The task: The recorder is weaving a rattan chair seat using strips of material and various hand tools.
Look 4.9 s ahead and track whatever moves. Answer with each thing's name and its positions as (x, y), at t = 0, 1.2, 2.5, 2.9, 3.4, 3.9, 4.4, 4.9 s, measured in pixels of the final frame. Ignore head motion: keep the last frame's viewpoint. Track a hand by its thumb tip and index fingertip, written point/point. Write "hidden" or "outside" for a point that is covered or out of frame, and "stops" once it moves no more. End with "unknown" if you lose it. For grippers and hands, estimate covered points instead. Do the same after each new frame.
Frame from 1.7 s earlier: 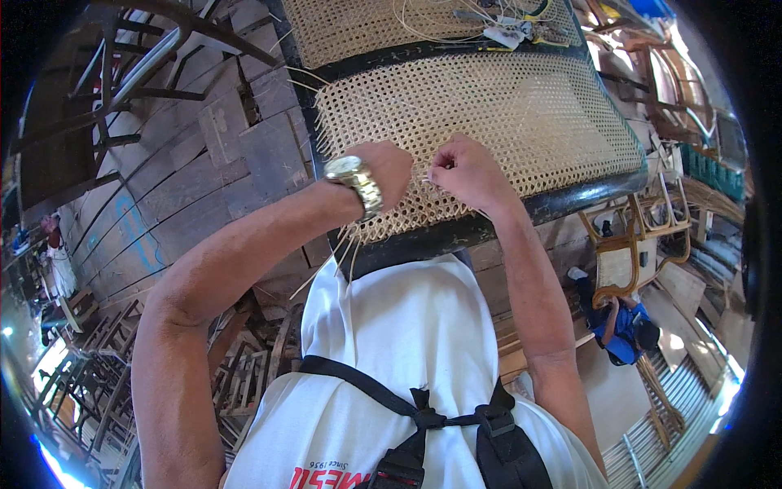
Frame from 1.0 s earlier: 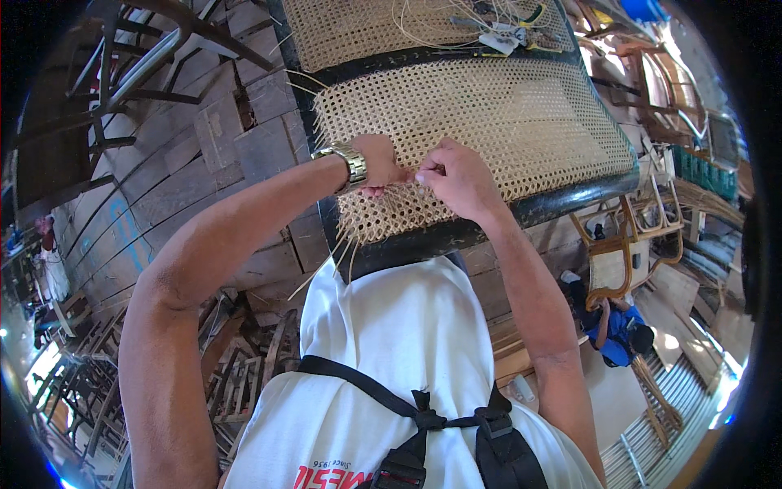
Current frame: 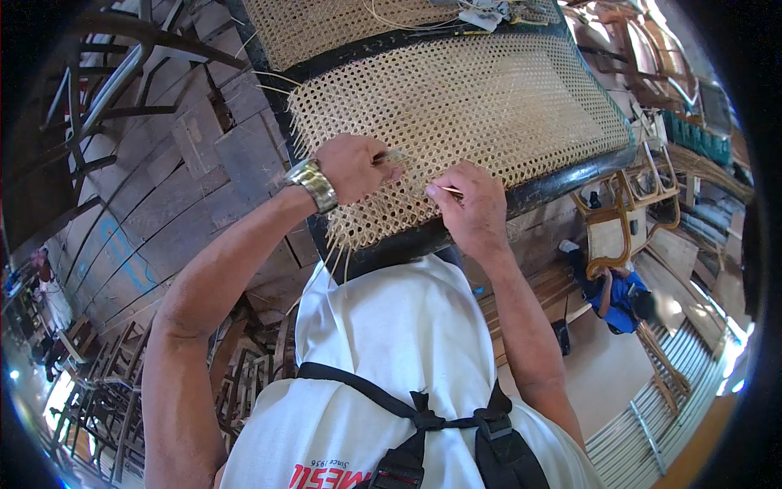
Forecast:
small metal weaving tool: (390, 156) hidden hidden (281, 128) (376, 170) (363, 158) (349, 145) (332, 131)
thin rattan strip: (450, 191) (479, 212) (303, 132) (433, 156) (403, 169) (410, 167) (411, 165) (397, 131)
left hand: (399, 175)/(365, 175) (345, 166)/(329, 146) (296, 134)/(276, 141) (281, 131)/(271, 140) (367, 170)/(359, 169) (370, 178)/(363, 173) (347, 147)/(321, 148) (329, 131)/(315, 139)
right hand: (431, 191)/(438, 188) (487, 229)/(491, 230) (366, 156)/(373, 144) (431, 114)/(420, 119) (426, 166)/(430, 165) (431, 162)/(431, 160) (410, 168)/(415, 166) (394, 136)/(399, 134)

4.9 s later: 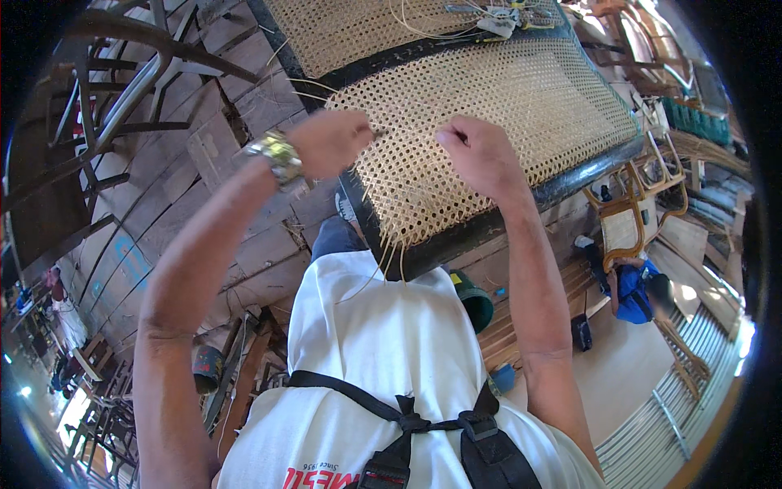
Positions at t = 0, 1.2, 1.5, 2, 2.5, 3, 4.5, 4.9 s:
small metal weaving tool: (376, 134) (393, 177) (395, 172) (398, 164) (389, 167) (380, 171) hidden hidden
thin rattan strip: (437, 134) (438, 160) (323, 118) (423, 159) stops
left hand: (374, 135)/(359, 143) (430, 168)/(396, 181) (315, 117)/(285, 120) (398, 157)/(381, 167) (373, 180)/(376, 173) (410, 156)/(394, 179) (396, 168)/(374, 176) (380, 158)/(346, 157)
right hand: (436, 138)/(438, 137) (435, 168)/(441, 163) (419, 159)/(422, 156) (444, 154)/(450, 158) (435, 154)/(442, 155) (425, 164)/(433, 164) (429, 156)/(431, 154) (418, 159)/(423, 151)

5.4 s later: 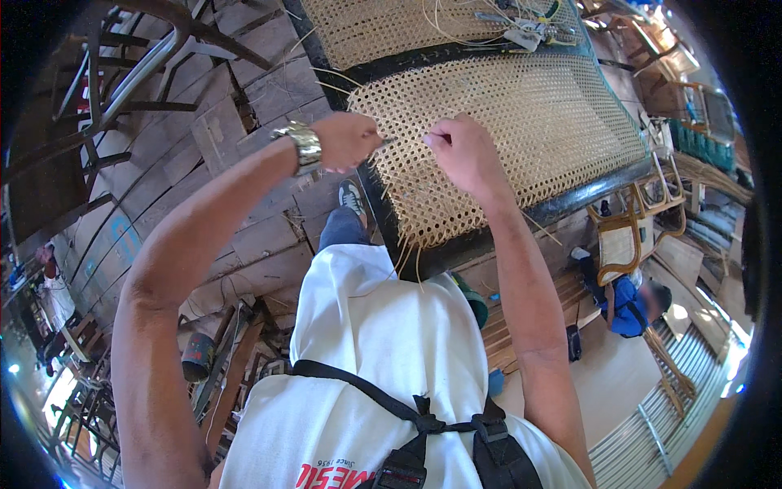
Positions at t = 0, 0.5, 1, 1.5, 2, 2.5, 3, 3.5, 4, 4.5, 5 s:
small metal weaving tool: (384, 143) (383, 156) (382, 168) (382, 146) (375, 137) (363, 110) (329, 168) (371, 162) (394, 159) (398, 160) (386, 153)
thin rattan strip: (428, 136) (425, 158) (427, 157) (419, 154) (395, 144) (371, 134) (343, 143) (389, 136) (410, 155) (414, 157) (352, 138)
left hand: (388, 140)/(362, 156) (398, 164)/(375, 168) (408, 155)/(374, 165) (377, 152)/(373, 137) (403, 153)/(374, 159) (383, 111)/(353, 126) (332, 169)/(324, 186) (363, 167)/(352, 172) (377, 161)/(368, 157) (386, 164)/(377, 167) (346, 136)/(316, 135)
right hand: (426, 137)/(432, 139) (437, 149)/(444, 150) (424, 161)/(428, 162) (426, 177)/(431, 153) (449, 153)/(453, 145) (485, 168)/(494, 155) (416, 161)/(418, 149) (395, 127)/(393, 128) (429, 149)/(436, 150) (421, 150)/(430, 150) (418, 157)/(420, 151)

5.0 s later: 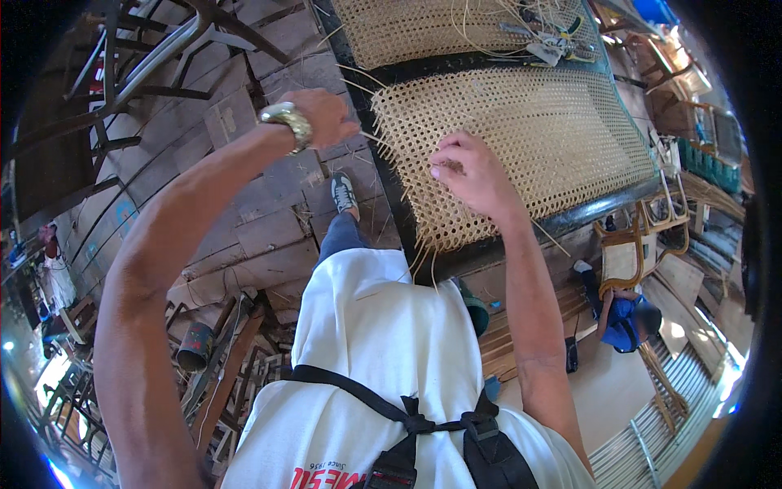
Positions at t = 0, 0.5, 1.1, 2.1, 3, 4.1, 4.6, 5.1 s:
small metal weaving tool: (406, 156) (394, 148) (408, 161) (360, 140) (398, 160) (370, 133) (409, 194) (382, 117)
thin rattan strip: (374, 138) (420, 145) (417, 154) (392, 148) (408, 157) (394, 146) (396, 165) (395, 151)
left hand: (369, 136)/(338, 133) (391, 145)/(372, 149) (400, 164)/(381, 160) (350, 139)/(339, 147) (396, 161)/(381, 159) (382, 149)/(373, 146) (393, 194)/(402, 184) (383, 128)/(369, 132)
right hand: (438, 162)/(440, 156) (426, 142)/(431, 140) (417, 151)/(435, 154) (401, 148)/(406, 148) (423, 152)/(428, 154) (408, 140)/(411, 132) (397, 155)/(407, 143) (408, 146)/(414, 142)

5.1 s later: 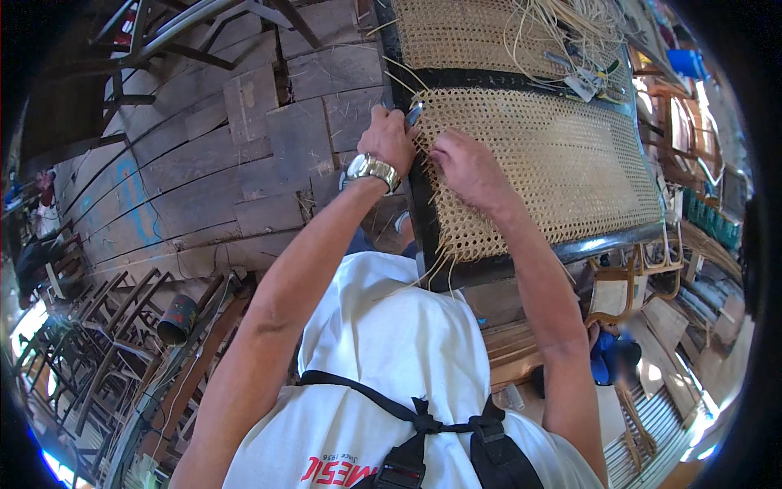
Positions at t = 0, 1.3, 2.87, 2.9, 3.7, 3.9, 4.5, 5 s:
small metal weaving tool: (413, 116) (477, 134) (460, 124) (456, 124) (423, 141) (426, 142) (424, 142) (447, 136)
thin rattan strip: (425, 152) (407, 142) (419, 146) (419, 146) hidden hidden hidden (430, 153)
left hand: (412, 127)/(396, 128) (396, 129)/(382, 129) (410, 150)/(415, 141) (409, 149)/(415, 142) (412, 147)/(415, 143) (414, 151)/(418, 145) (412, 157)/(416, 136) (415, 155)/(409, 131)
right hand: (437, 150)/(443, 147) (469, 133)/(467, 132) (454, 138)/(461, 143) (448, 140)/(457, 143) (431, 156)/(435, 151) (434, 158)/(438, 153) (435, 157)/(441, 150) (437, 150)/(446, 151)

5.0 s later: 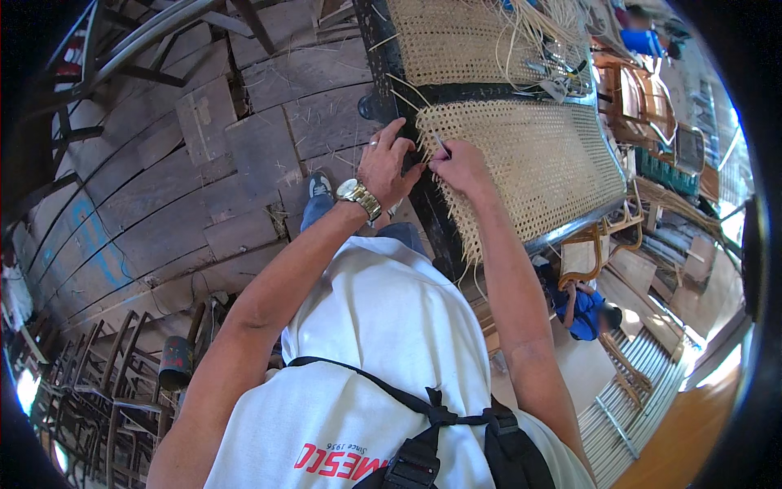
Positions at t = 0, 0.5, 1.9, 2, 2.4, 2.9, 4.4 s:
small metal weaving tool: (441, 147) (456, 173) (439, 166) (439, 168) (441, 169) (450, 178) (449, 170)
left hand: (416, 169)/(409, 146) (424, 179)/(438, 150) (422, 164)/(431, 149) (422, 164)/(430, 153) (420, 165)/(430, 156) (422, 166)/(435, 154) (423, 162)/(428, 158)
right hand: (434, 161)/(440, 161) (459, 179)/(466, 171) (451, 173)/(445, 158) (451, 172)/(446, 158) (449, 171)/(446, 160) (463, 187)/(461, 175) (460, 177)/(461, 173)

